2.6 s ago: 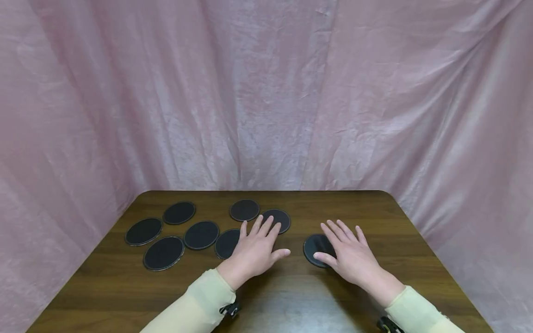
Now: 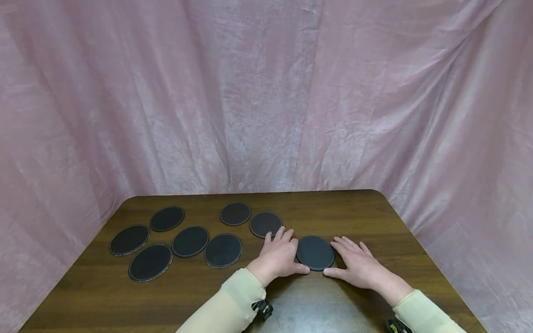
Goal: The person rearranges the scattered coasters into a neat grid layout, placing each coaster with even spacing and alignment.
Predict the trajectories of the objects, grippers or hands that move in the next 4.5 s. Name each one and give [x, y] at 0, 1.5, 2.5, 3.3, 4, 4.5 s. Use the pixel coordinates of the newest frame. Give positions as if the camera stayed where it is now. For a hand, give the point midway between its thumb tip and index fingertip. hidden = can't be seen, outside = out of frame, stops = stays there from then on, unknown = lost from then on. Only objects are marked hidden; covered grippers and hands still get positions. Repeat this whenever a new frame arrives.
left hand: [300, 255] [301, 255] [311, 254] [311, 254] [302, 241] [277, 228]
right hand: [323, 256] [323, 257] [333, 255] [333, 256] [325, 240] [307, 229]

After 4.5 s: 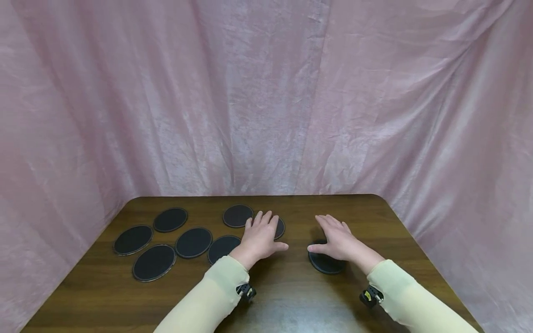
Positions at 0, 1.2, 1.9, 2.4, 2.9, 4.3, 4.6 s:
left hand: [280, 230] [260, 229] [257, 235] [257, 233] [256, 233] [260, 236] [260, 237]
right hand: [309, 232] [281, 226] [276, 228] [276, 230] stops

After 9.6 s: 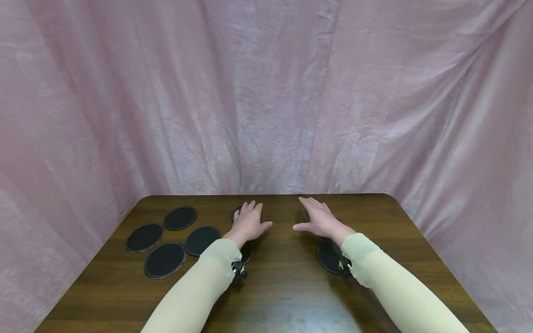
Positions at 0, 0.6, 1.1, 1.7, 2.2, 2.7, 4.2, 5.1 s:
round dark brown coaster: [238, 214] [238, 214] [238, 214] [238, 214] [247, 213] [247, 215] [257, 208] [273, 218]
left hand: [264, 212] [241, 212] [235, 214] [237, 216] [237, 219] [238, 220] [249, 213] [264, 223]
right hand: [294, 212] [274, 214] [261, 214] [257, 217] [255, 217] [256, 220] [268, 213] [285, 222]

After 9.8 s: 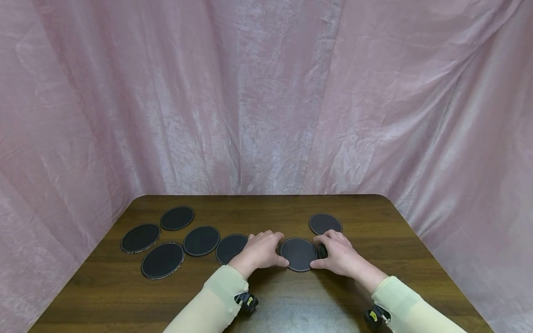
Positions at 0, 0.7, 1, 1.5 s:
left hand: [283, 249] [257, 237] [242, 235] [229, 241]
right hand: [309, 253] [285, 242] [273, 242] [255, 243]

